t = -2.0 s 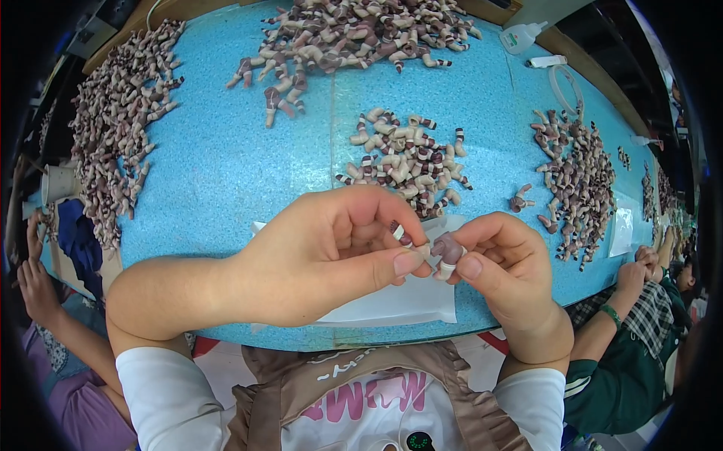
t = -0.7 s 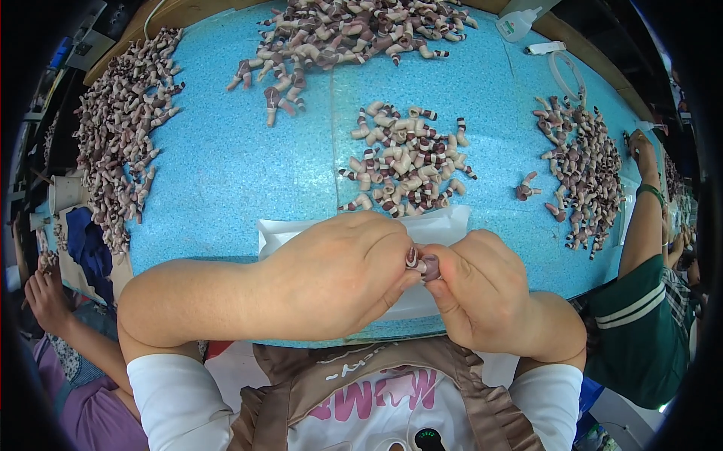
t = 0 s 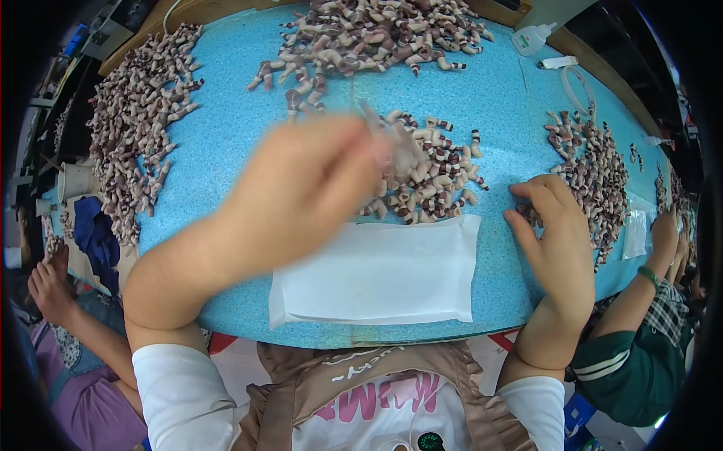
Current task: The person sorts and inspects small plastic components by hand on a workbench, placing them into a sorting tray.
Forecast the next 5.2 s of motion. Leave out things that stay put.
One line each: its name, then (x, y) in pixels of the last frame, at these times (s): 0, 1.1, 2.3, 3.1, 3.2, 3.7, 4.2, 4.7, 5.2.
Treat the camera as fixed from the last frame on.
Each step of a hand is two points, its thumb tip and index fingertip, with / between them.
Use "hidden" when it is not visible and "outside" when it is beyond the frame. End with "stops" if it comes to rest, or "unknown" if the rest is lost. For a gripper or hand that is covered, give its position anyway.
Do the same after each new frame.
mauve doll torso piece: (524, 211) (530, 200) (440, 286) (465, 244) (462, 243) (450, 253) (440, 281) (453, 264) (455, 259)
bent doll leg with striped boot: hidden (396, 166) (418, 151) (432, 229) (429, 228) (433, 237) (424, 275) (429, 243) (431, 241)
left hand: (386, 148)/(360, 164) (376, 180)/(394, 158) (409, 158)/(421, 144) (428, 241)/(431, 233) (427, 243)/(429, 233) (426, 256)/(422, 231) (411, 291)/(406, 271) (426, 275)/(400, 267) (429, 271)/(387, 268)
right hand: (519, 216)/(523, 190) (522, 213)/(526, 193) (450, 298)/(447, 279) (480, 266)/(475, 235) (475, 262)/(470, 231) (448, 270)/(450, 246) (435, 299)/(439, 271) (475, 262)/(485, 230) (533, 184)/(545, 175)

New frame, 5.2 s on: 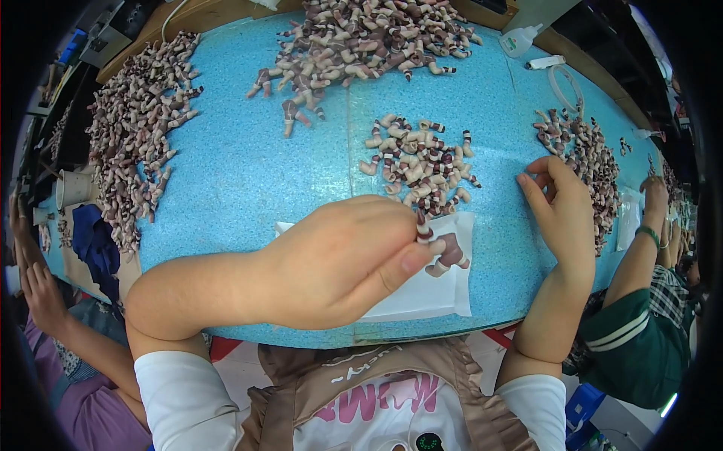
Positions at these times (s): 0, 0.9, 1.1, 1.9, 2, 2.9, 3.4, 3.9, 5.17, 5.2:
mauve doll torso piece: (450, 251) (288, 136) stops
bent doll leg with striped boot: (426, 236) hidden hidden (287, 116) stops
mauve doll torso piece: hidden (533, 172) (531, 171) (521, 181) (526, 177) (512, 168) (427, 258) (445, 272) (444, 263) (444, 265)
bent doll leg with striped boot: hidden hidden hidden hidden hidden (402, 175) (421, 153) (408, 178) (424, 246) (427, 249)
left hand: (426, 263)/(386, 263) (317, 108)/(286, 130) (360, 158)/(359, 139) (354, 167)/(373, 151) (354, 171)/(373, 152) (386, 193)/(391, 173) (415, 179)/(419, 163) (416, 207)/(423, 189) (419, 267)/(407, 251) (420, 270)/(407, 256)
right hand: (524, 180)/(536, 171) (531, 181)/(540, 169) (532, 181)/(541, 169) (511, 194)/(512, 168) (515, 189)/(518, 165) (526, 182)/(519, 160) (446, 272)/(437, 252) (449, 286)/(442, 264) (442, 282)/(438, 257) (439, 285)/(436, 260)

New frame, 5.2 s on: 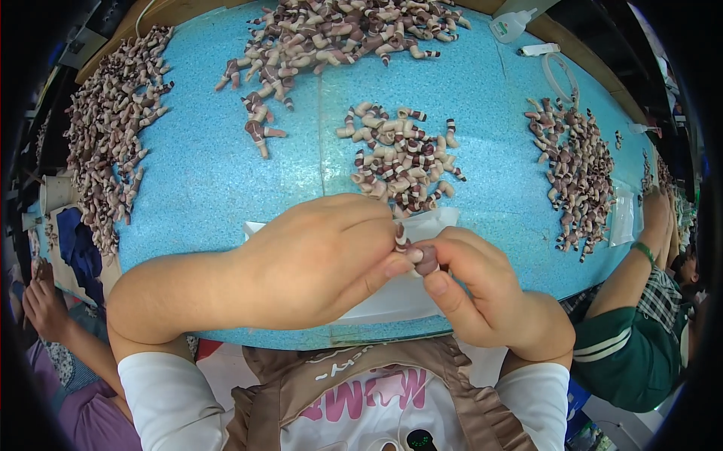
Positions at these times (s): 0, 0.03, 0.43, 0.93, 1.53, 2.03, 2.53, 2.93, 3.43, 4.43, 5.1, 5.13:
mauve doll torso piece: (255, 131) (255, 131) (255, 131) (255, 131) (255, 131) (255, 131) (255, 131) (292, 134) (291, 150) (311, 162) (299, 144) (299, 144)
bent doll leg with striped boot: (255, 109) (255, 109) (255, 109) (255, 109) (255, 109) (267, 110) (280, 111) (290, 113) (299, 133) hidden (282, 138) (282, 138)
mauve doll torso piece: (426, 260) (427, 263) (422, 281) (429, 269) (430, 276) (365, 224) (301, 174) (301, 174) (301, 174) (301, 174) hidden hidden
bent doll leg with striped boot: (404, 244) (407, 246) (406, 272) (406, 245) (413, 257) (288, 132) (317, 156) (317, 156) (317, 156) (317, 156) hidden hidden
left hand: (397, 268)/(384, 251) (398, 272)/(384, 255) (395, 292)/(383, 273) (412, 283)/(384, 283) (414, 285)/(387, 277) (287, 151)/(261, 168) (272, 123)/(265, 106) (271, 130)/(293, 108) (268, 134)/(298, 126) (290, 150)/(282, 148) (307, 214)/(295, 174) (306, 224)/(297, 180)
right hand: (423, 283)/(419, 257) (420, 286)/(416, 259) (412, 301)/(414, 276) (424, 296)/(428, 275) (429, 296)/(426, 274) (488, 214)/(487, 192) (540, 161)/(541, 139) (540, 165)/(541, 147) stops

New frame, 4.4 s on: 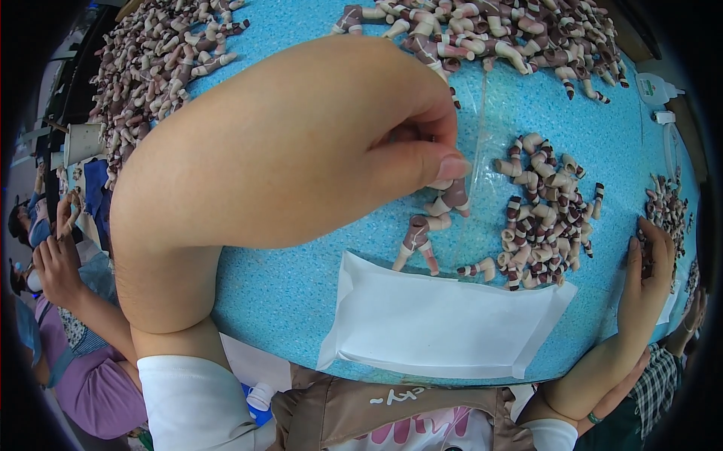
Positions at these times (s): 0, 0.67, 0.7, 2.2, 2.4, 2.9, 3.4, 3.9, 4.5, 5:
mauve doll torso piece: (454, 194) (441, 161) (441, 161) hidden hidden hidden hidden hidden hidden hidden
mauve doll torso piece: (417, 232) hidden hidden (537, 277) (471, 143) hidden hidden hidden hidden hidden
bent doll leg with striped boot: (441, 221) hidden hidden (538, 248) (475, 132) hidden hidden hidden hidden hidden
mauve doll torso piece: hidden hidden hidden hidden hidden (633, 235) (621, 213) (617, 214) (508, 332) (498, 336)
bent doll leg with striped boot: hidden hidden hidden hidden hidden hidden hidden (509, 150) (514, 167) (542, 166)
assembled mauve doll body: (351, 16) (351, 16) (351, 16) (351, 16) (351, 16) (309, 12) (306, 7) hidden hidden hidden
left hand: (429, 167)/(413, 157) (428, 257)/(432, 208) (418, 263)/(427, 211) (519, 273)/(537, 196) (443, 164)/(475, 111) (410, 112)/(436, 80) (476, 187)/(502, 168) (474, 166)/(492, 153) (510, 179)/(523, 162) (546, 197)/(533, 167)
right hand: (639, 243)/(643, 224) (639, 244)/(644, 225) (638, 244)/(644, 224) (636, 242)/(637, 227) (634, 241)/(636, 223) (631, 243)/(639, 221) (618, 232)/(624, 227) (623, 234)/(632, 221) (523, 338)/(525, 319) (509, 348)/(510, 334)

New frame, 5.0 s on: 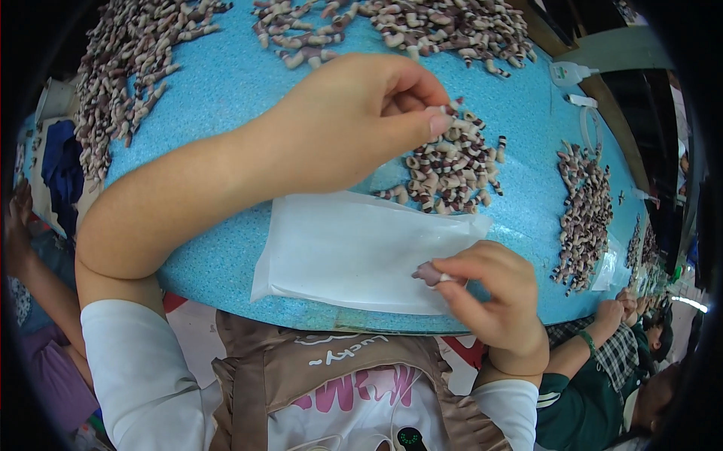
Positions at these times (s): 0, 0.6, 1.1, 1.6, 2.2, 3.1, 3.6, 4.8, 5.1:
mauve doll torso piece: (428, 273) (485, 237) (477, 236) (467, 266) (486, 194) hidden hidden (357, 76) (357, 76)
bent doll leg with striped boot: (446, 113) (458, 227) (464, 225) (457, 250) (456, 162) hidden hidden (361, 66) (361, 66)
mauve doll torso piece: hidden hidden hidden hidden hidden (537, 176) (530, 190) (491, 248) (481, 243)
bent doll leg with striped boot: hidden hidden hidden hidden hidden (444, 134) (443, 99) (475, 233) (475, 230)
left hand: (449, 130)/(440, 118) (450, 251)/(452, 227) (450, 235)/(445, 215) (443, 273)/(421, 255) (444, 189)/(413, 190) (392, 141)/(425, 131) (403, 139)/(419, 126) (447, 265)/(455, 241) (443, 259)/(449, 235)
right hand: (441, 286)/(439, 266) (491, 258)/(480, 227) (464, 259)/(473, 233) (446, 285)/(455, 259) (531, 203)/(543, 174) (531, 183)/(542, 183) (529, 207)/(536, 196) (491, 268)/(485, 240) (475, 263)/(470, 236)

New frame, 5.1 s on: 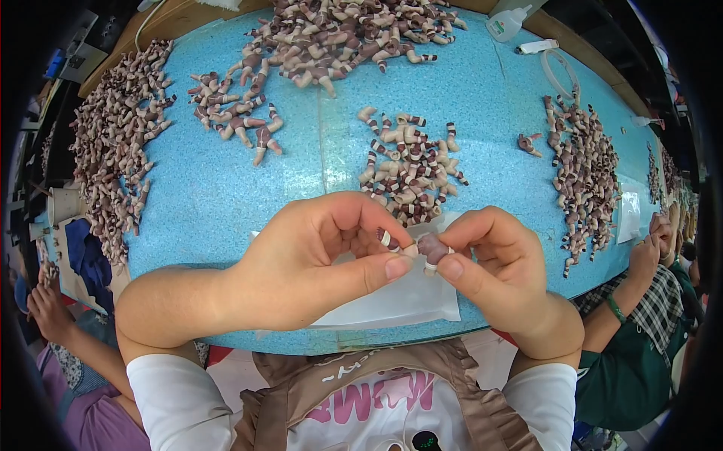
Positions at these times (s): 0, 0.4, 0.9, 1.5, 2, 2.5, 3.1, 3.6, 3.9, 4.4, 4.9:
mauve doll torso piece: (432, 248) (431, 251) (424, 277) (394, 231) hidden hidden hidden (285, 128) stops
bent doll leg with striped boot: (396, 245) (403, 241) (404, 269) (377, 215) hidden hidden hidden (272, 116) stops
mauve doll torso piece: (526, 143) (526, 143) (526, 143) (526, 143) (518, 135) (397, 271) (415, 289) (444, 245) (436, 246) (429, 249) (426, 259)
bent doll leg with striped boot: (367, 116) (367, 116) (367, 116) (367, 116) (358, 125) (349, 133) (377, 149) (403, 243) (401, 240) (400, 240) (401, 251)
left hand: (397, 273)/(402, 247) (403, 258)/(398, 240) (399, 286)/(386, 274) (374, 237)/(365, 233) (337, 130)/(345, 111) (348, 142)/(350, 118) (372, 167)/(371, 151) (397, 263)/(410, 241) (395, 260)/(402, 238) (391, 262)/(395, 232) (397, 271)/(384, 257)
right hand: (441, 266)/(434, 239) (430, 277)/(439, 249) (419, 292)/(417, 265) (462, 219)/(459, 183) (520, 156)/(519, 138) (416, 286)/(405, 267) (430, 297)/(415, 281) (463, 260)/(442, 232) (441, 265)/(439, 235) (431, 267)/(434, 241) (423, 280)/(420, 253)

